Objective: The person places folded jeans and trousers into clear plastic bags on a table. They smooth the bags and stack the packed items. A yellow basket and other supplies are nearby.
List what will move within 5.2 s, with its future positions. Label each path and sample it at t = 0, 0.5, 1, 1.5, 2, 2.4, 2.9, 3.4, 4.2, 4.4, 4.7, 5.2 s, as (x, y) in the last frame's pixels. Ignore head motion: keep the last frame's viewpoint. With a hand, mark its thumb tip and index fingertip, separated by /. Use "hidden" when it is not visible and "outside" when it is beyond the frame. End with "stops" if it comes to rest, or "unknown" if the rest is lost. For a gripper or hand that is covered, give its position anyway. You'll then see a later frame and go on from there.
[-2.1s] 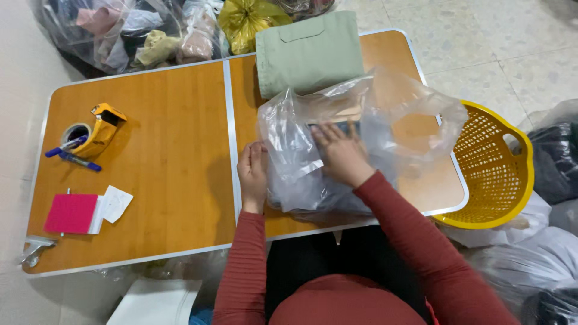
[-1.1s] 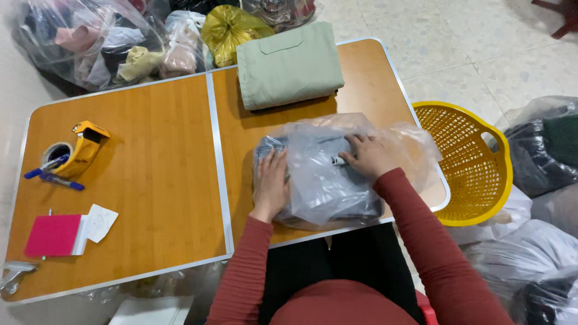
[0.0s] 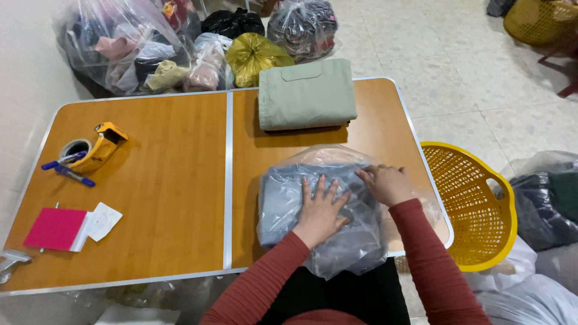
clear plastic bag: (334, 209) (330, 222) (330, 222) (330, 222) (330, 222) (330, 222) (330, 222) (296, 252) (301, 233) (288, 215) (305, 228) (269, 231)
folded trouser stack with light green top: (307, 94) (313, 91) (316, 92) (318, 86) (339, 103) (338, 197) (340, 198) (344, 195) (354, 187) (355, 190) (356, 193) (364, 186)
left hand: (350, 218)/(348, 191) (276, 96)/(268, 92) (284, 84)/(273, 94) (289, 82)/(292, 85) (295, 108)/(300, 104) (300, 190)/(299, 175) (292, 188)/(284, 172) (265, 185)/(274, 172) (287, 220)/(284, 205) (327, 249)/(313, 228) (282, 214)/(285, 212) (285, 202)/(272, 194)
right hand: (356, 171)/(365, 171) (361, 95)/(372, 100) (346, 83)/(357, 100) (353, 73)/(348, 85) (404, 93)/(387, 114) (390, 184)/(391, 175) (319, 247)/(332, 197) (307, 240)/(313, 189) (316, 218)/(333, 178) (318, 216)/(337, 180) (322, 217)/(342, 183) (321, 230)/(337, 188)

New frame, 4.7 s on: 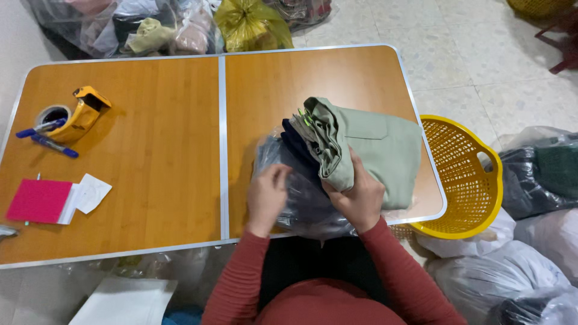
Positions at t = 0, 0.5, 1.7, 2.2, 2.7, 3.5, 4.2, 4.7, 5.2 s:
clear plastic bag: (298, 194) (265, 195) (254, 171) (259, 163) (293, 168) (303, 168) (316, 168) (338, 155) (329, 155)
folded trouser stack with light green top: (359, 153) (364, 149) (341, 165) (337, 166) (341, 162) (327, 162) (327, 164) (329, 161) (329, 152)
left hand: (281, 177)/(284, 175) (284, 165)/(271, 156) (246, 160)/(244, 151) (236, 149)/(233, 145) (286, 169)/(268, 126) (394, 163)/(387, 152) (399, 136)/(400, 130) (388, 166)/(383, 158) (395, 183)/(381, 178)
right hand: (323, 179)/(346, 144) (321, 192)/(340, 149) (287, 201)/(300, 154) (279, 212)/(275, 171) (350, 209)/(341, 200) (422, 172)/(418, 172) (406, 138)/(432, 114) (449, 98)/(467, 72) (403, 162)/(394, 157)

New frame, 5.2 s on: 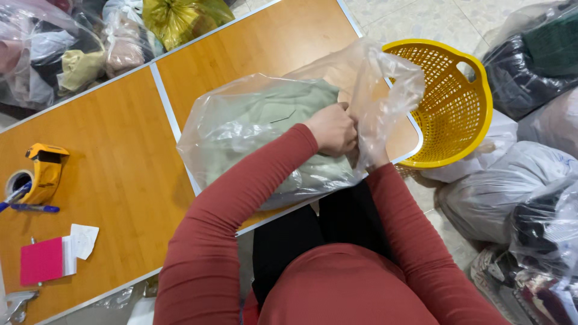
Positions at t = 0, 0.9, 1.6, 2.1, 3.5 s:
clear plastic bag: (298, 131) (259, 148) (247, 154) (258, 144) (240, 115)
stack of folded blue jeans: hidden hidden (261, 207) (273, 196) (218, 168)
folded trouser stack with light green top: (278, 135) (265, 157) (253, 155) (261, 147) (239, 107)
left hand: (354, 143)/(340, 142) (284, 141)/(270, 110) (184, 160)/(180, 153) (206, 190)/(221, 195) (181, 192)/(168, 185)
right hand: (364, 114)/(355, 112) (296, 159)/(301, 122) (304, 143)/(314, 110) (308, 122)/(321, 84) (307, 156)/(314, 134)

